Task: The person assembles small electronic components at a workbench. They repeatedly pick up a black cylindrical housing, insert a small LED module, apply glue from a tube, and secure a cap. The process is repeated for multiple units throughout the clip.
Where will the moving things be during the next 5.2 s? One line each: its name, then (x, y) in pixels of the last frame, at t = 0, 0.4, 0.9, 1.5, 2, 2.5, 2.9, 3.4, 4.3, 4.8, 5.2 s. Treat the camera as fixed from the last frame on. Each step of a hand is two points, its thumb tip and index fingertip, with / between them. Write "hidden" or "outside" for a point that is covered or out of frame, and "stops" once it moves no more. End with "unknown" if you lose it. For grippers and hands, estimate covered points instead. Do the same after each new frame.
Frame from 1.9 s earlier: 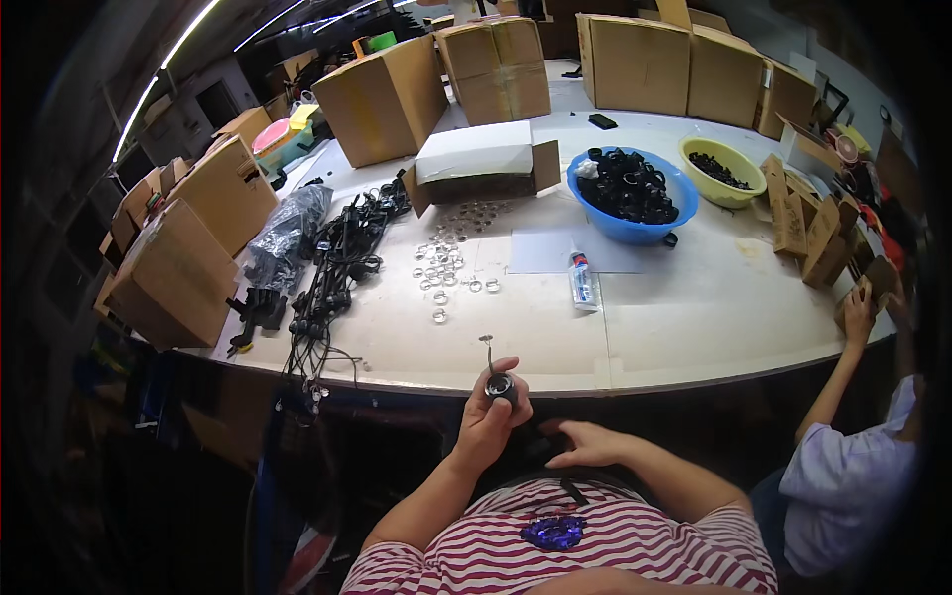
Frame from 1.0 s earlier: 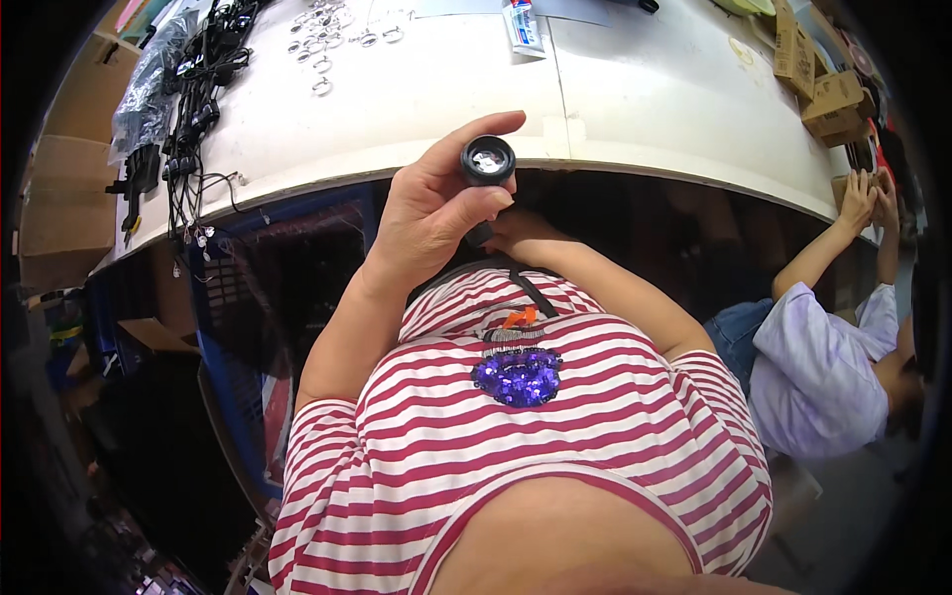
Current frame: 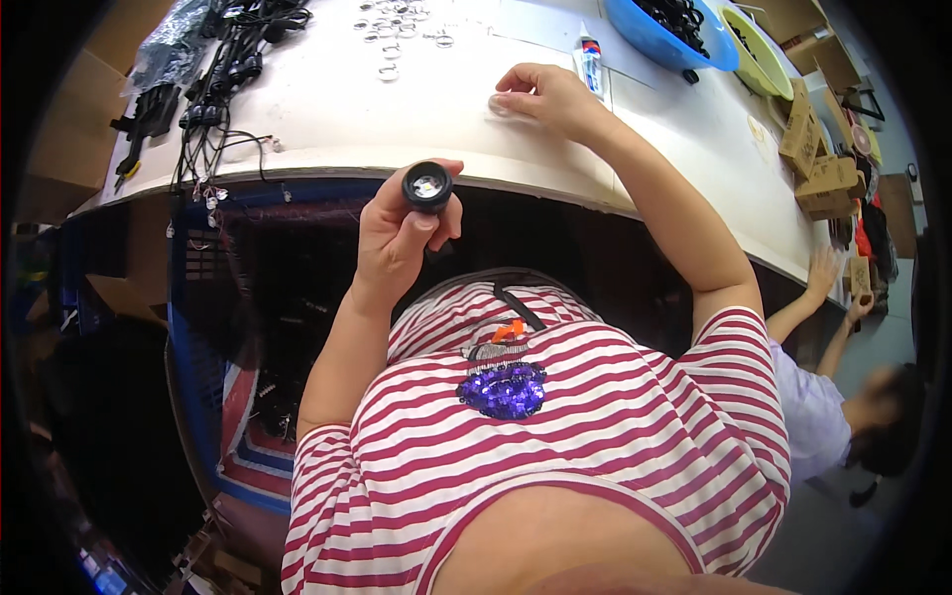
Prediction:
black gooseneck lamp with cord: (427, 190) (462, 166) (510, 169) (474, 174) (480, 179) (530, 189) (535, 197) (546, 193) (552, 201) (560, 195) (570, 176)
clear round lens: (500, 104) (502, 104) (562, 158) (534, 155) (545, 167) (565, 187) hidden hidden hidden hidden hidden
black ring cap: (690, 76) (690, 76) (690, 76) (688, 78) (639, 140) (586, 181) (568, 190) (581, 196) (585, 198) (584, 184) (591, 164)
left hand: (433, 213)/(452, 162) (465, 181)/(488, 164) (526, 190)/(532, 187) (509, 188)/(523, 179) (521, 197)/(528, 187) (551, 212)/(556, 199) (554, 221)/(557, 206) (562, 225)/(560, 209) (571, 232)/(570, 208) (576, 223)/(565, 201) (582, 202)/(579, 183)
right hand: (498, 101)/(503, 93) (501, 114)/(501, 104) (552, 167)/(534, 145) (687, 82)/(687, 79) (650, 125)/(648, 136) (597, 201)/(584, 156) (581, 207)/(568, 165) (590, 216)/(577, 173) (582, 229)/(589, 180) (591, 204)/(602, 181) (598, 194)/(596, 164)

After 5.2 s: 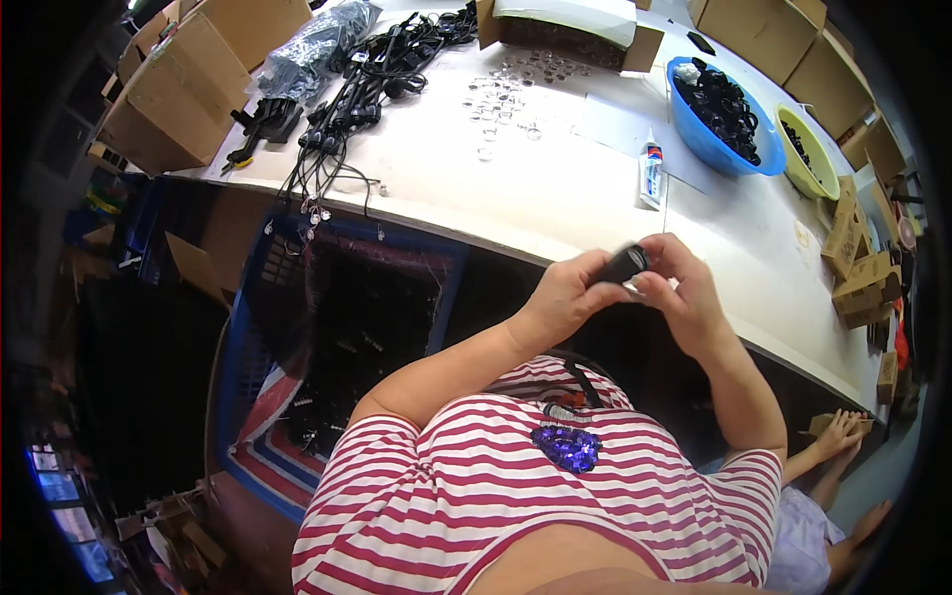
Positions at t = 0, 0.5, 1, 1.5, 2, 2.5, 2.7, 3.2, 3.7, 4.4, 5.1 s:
black gooseneck lamp with cord: (619, 268) (829, 241) (782, 240) stops
black gooseneck lamp with cord: hidden hidden hidden hidden (357, 67) (245, 70) (255, 52) (174, 188) (408, 272) (485, 325) (488, 304)
black ring cap: (635, 257) (683, 232) (732, 206) (781, 178) (781, 178) (781, 178) hidden hidden hidden hidden hidden
left hand: (622, 290)/(622, 273) (556, 234)/(568, 206) (459, 201)/(462, 187) (377, 101)/(362, 83) (372, 86)/(364, 75) (235, 60)/(245, 58) (245, 54)/(257, 49) (125, 145)/(141, 135) (325, 371)/(356, 338) (420, 313)/(457, 278) (403, 256)/(438, 246)
right hand: (632, 282)/(636, 257) (847, 188)/(825, 144) (851, 209)/(853, 199) (732, 209)/(730, 186) (563, 190)/(555, 184) (561, 191)/(553, 185) (553, 195)/(543, 188) (467, 280)/(458, 286) (340, 322)/(330, 340) (524, 363)/(513, 372) (557, 363)/(549, 365)

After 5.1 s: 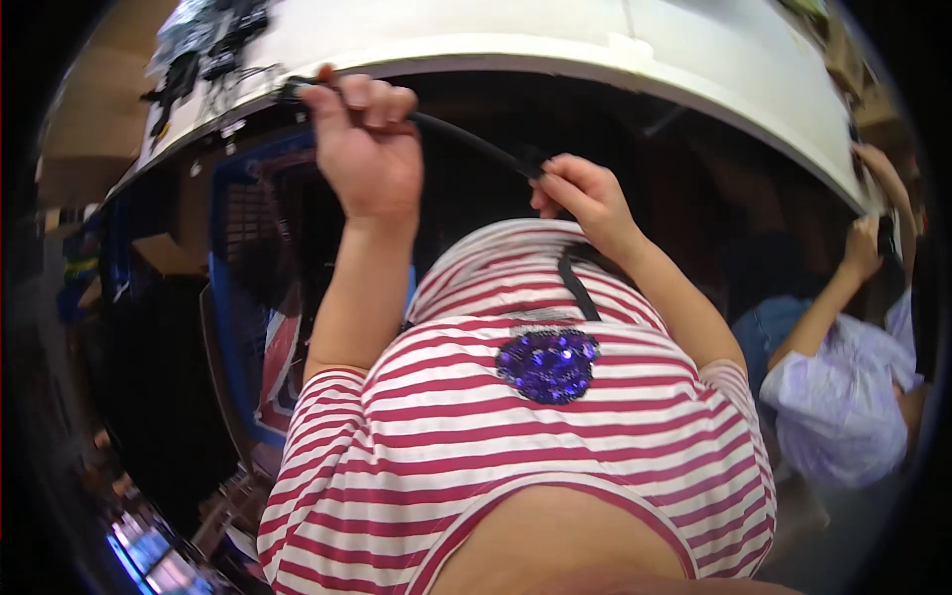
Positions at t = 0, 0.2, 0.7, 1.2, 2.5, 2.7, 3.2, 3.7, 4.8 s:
black gooseneck lamp with cord: (424, 120) (443, 131) (501, 124) (537, 134) (520, 136) (520, 134) (518, 148) (518, 160) (531, 138)
left hand: (295, 95)/(334, 69) (330, 96)/(360, 69) (520, 141)/(525, 116) (543, 153)/(552, 122) (487, 129)/(497, 124) (485, 132)/(494, 111) (496, 139)/(502, 161) (501, 162)/(502, 160) (513, 140)/(520, 142)
right hand: (545, 184)/(537, 191) (543, 200)/(534, 204) (556, 116)/(545, 89) (532, 107)/(534, 104) (547, 149)/(545, 136) (549, 150)/(545, 135) (547, 151)/(542, 132) (532, 157)/(540, 166) (549, 136)/(539, 131)

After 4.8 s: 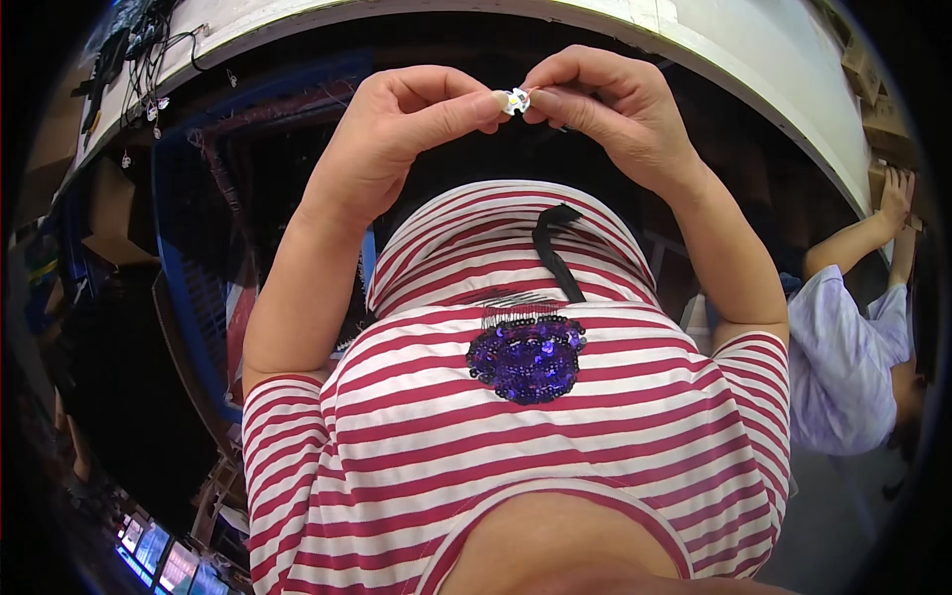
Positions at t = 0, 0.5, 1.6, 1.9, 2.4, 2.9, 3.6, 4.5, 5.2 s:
black gooseneck lamp with cord: (516, 103) (511, 85) (510, 90) (542, 120) (460, 41) (392, 11) (462, 88) (472, 96) (490, 85)
white glue tube: hidden hidden hidden hidden hidden outside (541, 110) (546, 133) (680, 143)
left hand: (492, 106)/(499, 106) (489, 88)/(496, 90) (488, 94)/(497, 90) (548, 158)/(532, 57) (505, 46)/(500, 51) (455, 15)/(442, 12) (533, 105)/(520, 77) (541, 121)/(531, 100) (549, 118)/(550, 76)
right hand: (541, 102)/(525, 92) (543, 102)/(540, 80) (527, 100)/(518, 91) (580, 36)/(550, 46) (588, 48)/(585, 31) outside (520, 99)/(553, 99) (527, 109)/(556, 115) (638, 56)/(644, 138)

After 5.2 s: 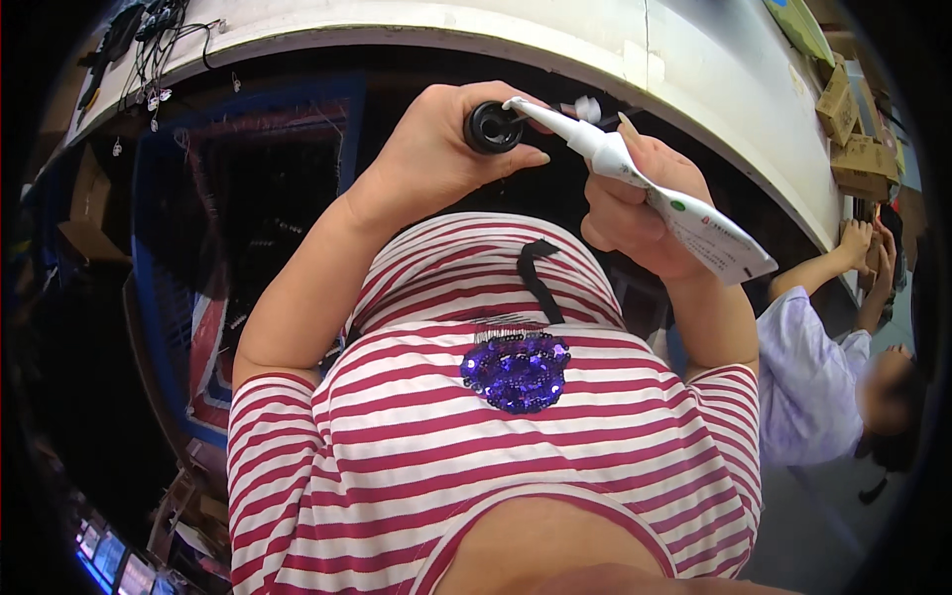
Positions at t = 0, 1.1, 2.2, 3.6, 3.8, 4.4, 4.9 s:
black gooseneck lamp with cord: (492, 128) (494, 105) (492, 55) (420, 22) (458, 27) (508, 33) (483, 38)
white glue tube: (662, 198) (691, 149) outside stops
clear round lens: outside outside outside outside (472, 6) (516, 24) (489, 26)
left hand: (542, 163)/(547, 124) (543, 146)/(542, 106) (582, 70)/outside (427, 38)/(458, 28) (473, 43)/(486, 41) (536, 54)/(535, 46) (494, 67)/(512, 43)
right hand: (633, 118)/(630, 191) (658, 71)/(640, 114) (480, 181)/(479, 183) outside (493, 11)/outside outside outside

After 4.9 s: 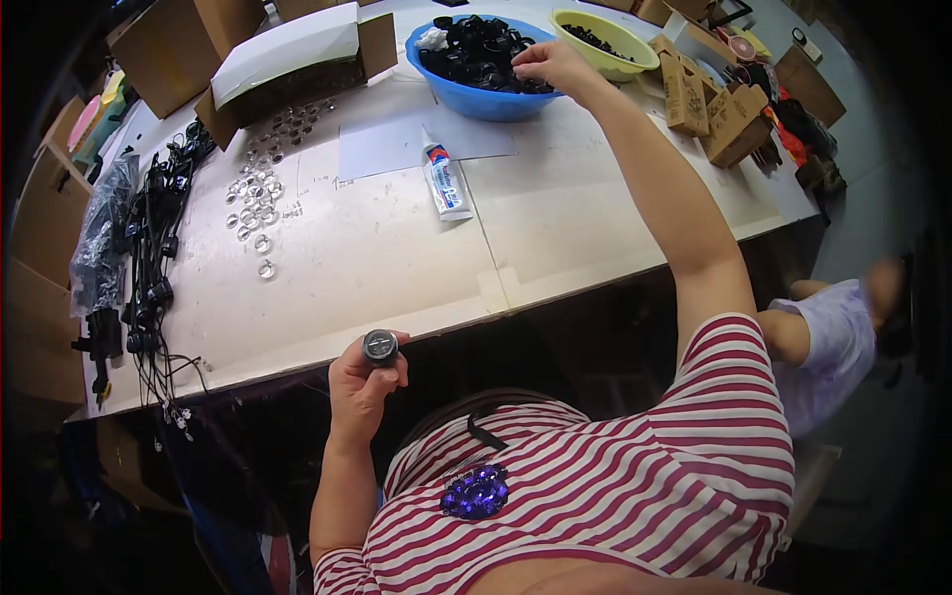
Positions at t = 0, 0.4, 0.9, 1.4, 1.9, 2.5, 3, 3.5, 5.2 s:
black gooseneck lamp with cord: (381, 350) (379, 352) (379, 358) (398, 357) (428, 361) (458, 364) (468, 363) (467, 360) (656, 127)
clear round lens: (379, 344) (379, 349) (370, 363) (385, 369) hidden hidden hidden hidden hidden
black ring cap: hidden (488, 82) (423, 194) (411, 283) (434, 362) (470, 366) (478, 363) (481, 345) (607, 72)
left hand: (398, 371)/(401, 337) (396, 372)/(403, 344) (392, 376)/(402, 349) (411, 379)/(414, 349) (446, 381)/(446, 358) (473, 388)/(469, 362) (480, 382)/(471, 353) (484, 375)/(474, 348) (374, 368)/(370, 337)
right hand: (509, 67)/(510, 63) (490, 88)/(491, 78) (432, 181)/(428, 173) (424, 302)/(401, 272) (454, 367)/(417, 347) (474, 395)/(470, 348) (485, 388)/(485, 342) (485, 387)/(493, 345) (663, 138)/(658, 120)

